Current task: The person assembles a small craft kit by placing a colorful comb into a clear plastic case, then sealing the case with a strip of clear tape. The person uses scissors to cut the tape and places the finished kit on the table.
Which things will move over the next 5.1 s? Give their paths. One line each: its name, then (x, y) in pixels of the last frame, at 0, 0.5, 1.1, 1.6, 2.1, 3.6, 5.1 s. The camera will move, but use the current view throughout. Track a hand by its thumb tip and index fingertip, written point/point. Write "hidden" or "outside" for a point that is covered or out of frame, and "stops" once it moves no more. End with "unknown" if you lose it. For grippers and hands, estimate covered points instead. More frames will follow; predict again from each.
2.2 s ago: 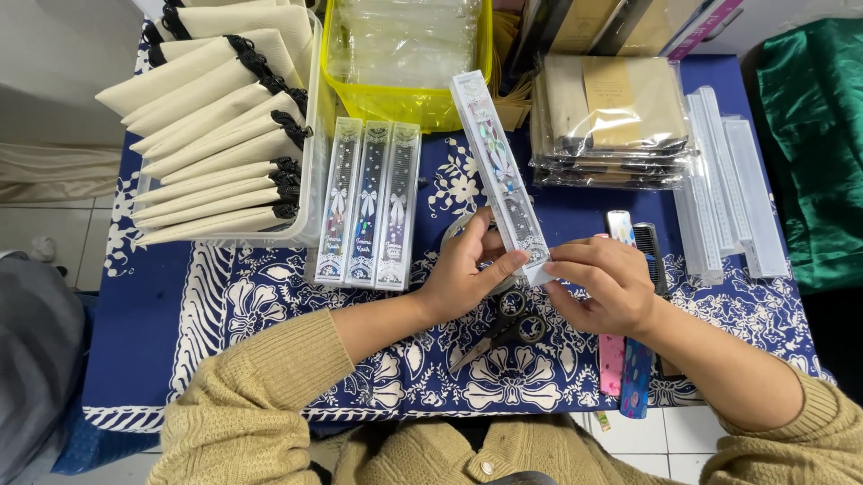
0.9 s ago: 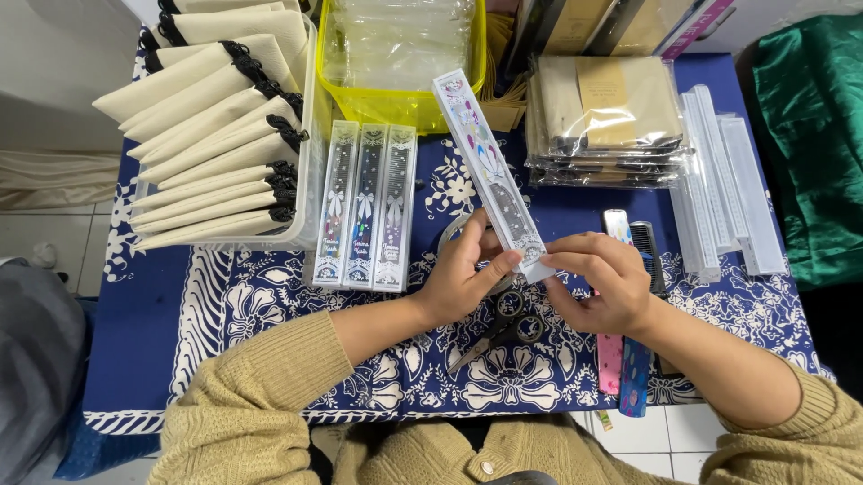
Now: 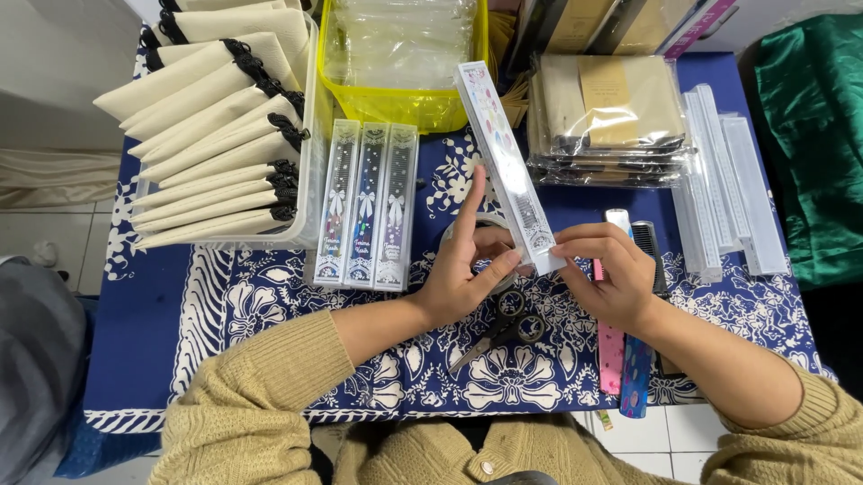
clear plastic case with colorful comb: (510, 168) (514, 169) (520, 172) (519, 186) stops
left hand: (516, 254)/(481, 170) (518, 272)/(522, 198) (519, 263)/(527, 197) (526, 274)/(529, 203) (523, 284)/(532, 206) (527, 268)/(529, 210) (538, 295)/(533, 221)
right hand: (554, 250)/(555, 248) (548, 256)/(547, 248) (549, 261)/(548, 247) (544, 259)/(551, 242) (549, 267)/(550, 247) (549, 276)/(545, 245) (554, 264)/(548, 262)

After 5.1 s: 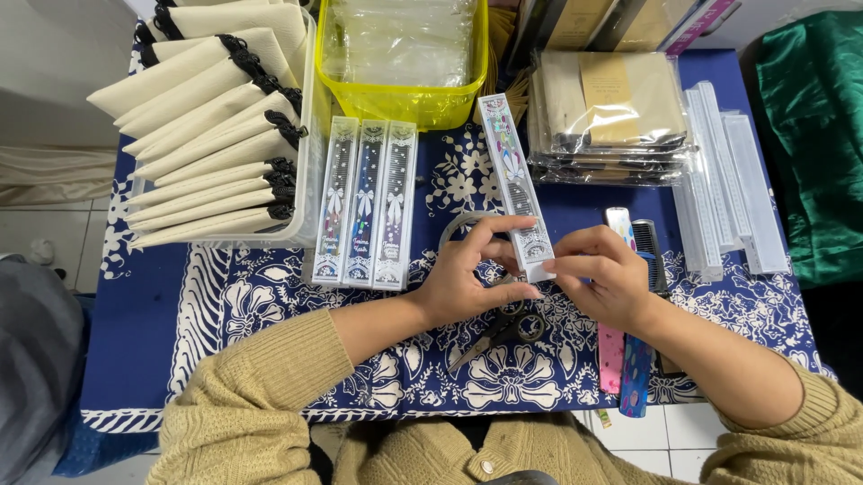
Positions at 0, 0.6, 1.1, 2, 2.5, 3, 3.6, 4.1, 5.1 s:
clear plastic case with colorful comb: (515, 187) (513, 176) (506, 171) stops
roll of clear tape: (479, 251) (479, 251) (496, 264) (577, 226) (538, 247) (533, 244) (526, 244) stops
left hand: (539, 294)/(533, 220) (527, 263)/(521, 201) (514, 256)/(517, 213) (508, 253)/(515, 231) (497, 232)/(519, 229) (506, 262)/(516, 217) (519, 263)/(509, 246) stops
right hand: (555, 263)/(548, 260) (549, 267)/(546, 271) (523, 277)/(522, 269) (607, 241)/(600, 222) (544, 275)/(549, 235) (548, 258)/(543, 243) (543, 260)/(537, 244) stops

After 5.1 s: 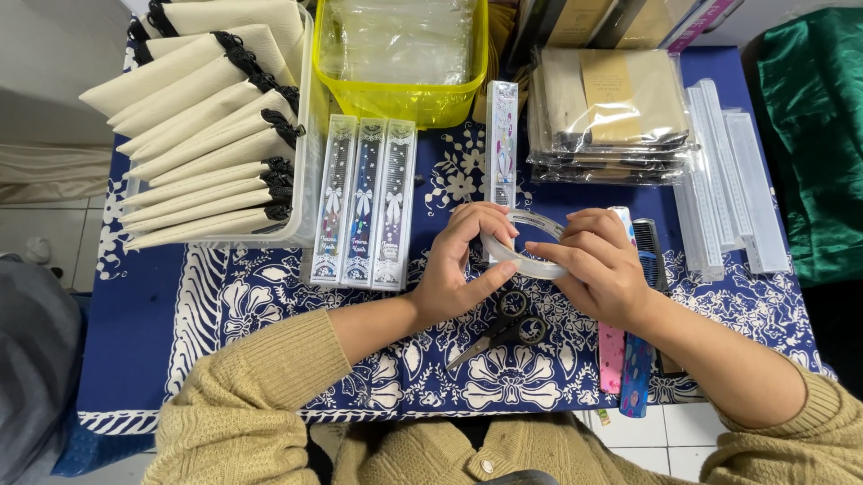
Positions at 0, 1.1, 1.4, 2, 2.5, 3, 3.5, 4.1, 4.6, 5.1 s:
right hand: (545, 259)/(534, 247) (548, 257)/(536, 245) (548, 257)/(537, 244) (549, 257)/(537, 244) (550, 253)/(538, 241) (548, 255)/(540, 241) (549, 255)/(538, 242) (550, 261)/(537, 246) (549, 260)/(537, 246) (551, 264)/(543, 231)

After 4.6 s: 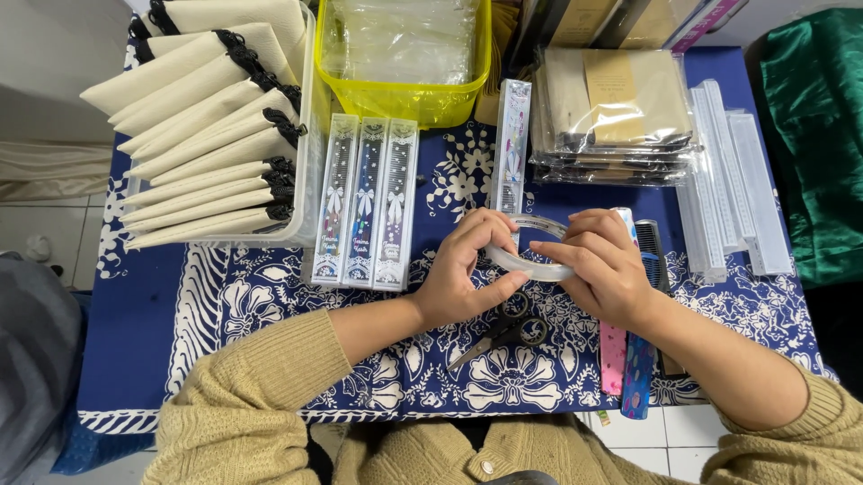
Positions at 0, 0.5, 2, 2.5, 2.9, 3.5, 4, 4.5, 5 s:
roll of clear tape: (531, 248) (531, 251) (522, 269) stops
left hand: (526, 274)/(510, 261) (515, 265)/(506, 255) (515, 273)/(505, 294) (514, 267)/(504, 292) stops
right hand: (551, 260)/(539, 245) (553, 264)/(545, 231) (544, 265)/(533, 238) (540, 266)/(530, 241) (538, 264)/(530, 240) (535, 267)/(528, 246) stops

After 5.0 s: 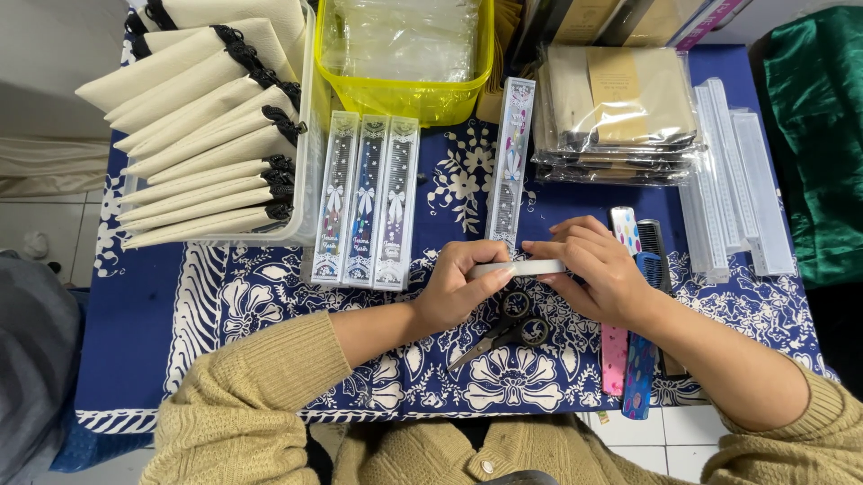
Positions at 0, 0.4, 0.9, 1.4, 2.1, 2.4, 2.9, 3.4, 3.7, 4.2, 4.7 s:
roll of clear tape: (518, 269) (518, 270) (531, 272) (537, 282) (534, 286) (534, 282) (535, 279) (534, 282) (531, 282) (530, 287) (524, 294)
left hand: (515, 266)/(499, 290) (517, 267)/(498, 291) (512, 279)/(537, 288) (543, 314)/(551, 295) (554, 327)/(542, 266) (554, 325)/(546, 262) (553, 322)/(547, 259) (557, 327)/(562, 251) (550, 324)/(551, 248) (553, 329)/(549, 257) (542, 338)/(552, 268)
right hand: (535, 270)/(526, 248) (537, 267)/(528, 246) (545, 255)/(542, 226) (570, 286)/(548, 245) (558, 274)/(559, 257) (566, 259)/(565, 254) (569, 251)/(568, 252) (568, 253)/(568, 256) (564, 249)/(563, 254) (577, 237)/(570, 247) (578, 236)/(572, 246)

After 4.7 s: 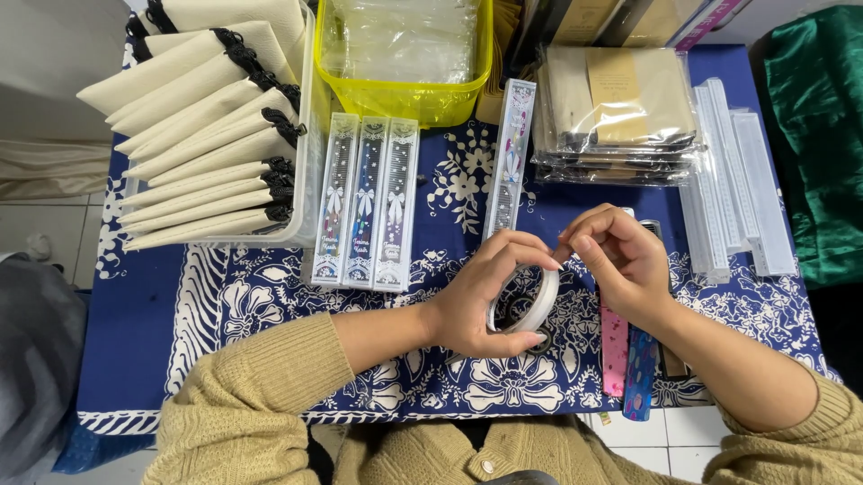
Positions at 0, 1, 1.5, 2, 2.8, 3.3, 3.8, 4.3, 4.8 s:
roll of clear tape: (523, 295) (516, 296) (513, 295) (512, 295) (507, 294) (501, 301) (498, 289) (494, 279) (486, 273)
black-handled scissors: (507, 338) (507, 338) (507, 338) (507, 338) (510, 338) (512, 338) (511, 344) (545, 286) (561, 296)
left hand: (541, 339)/(551, 269) (534, 321)/(561, 266) (536, 324)/(561, 255) (542, 326)/(556, 254) (540, 323)/(543, 236) (526, 312)/(537, 246) (521, 292)/(532, 242) (519, 285)/(531, 232) (506, 278)/(519, 220)
right hand: (576, 237)/(571, 246) (573, 242)/(570, 247) (557, 252)/(556, 257) (549, 270)/(549, 277) (523, 340)/(528, 321) (531, 335)/(524, 317) (533, 351)/(523, 333) (549, 327)/(544, 279) (543, 321)/(551, 285)

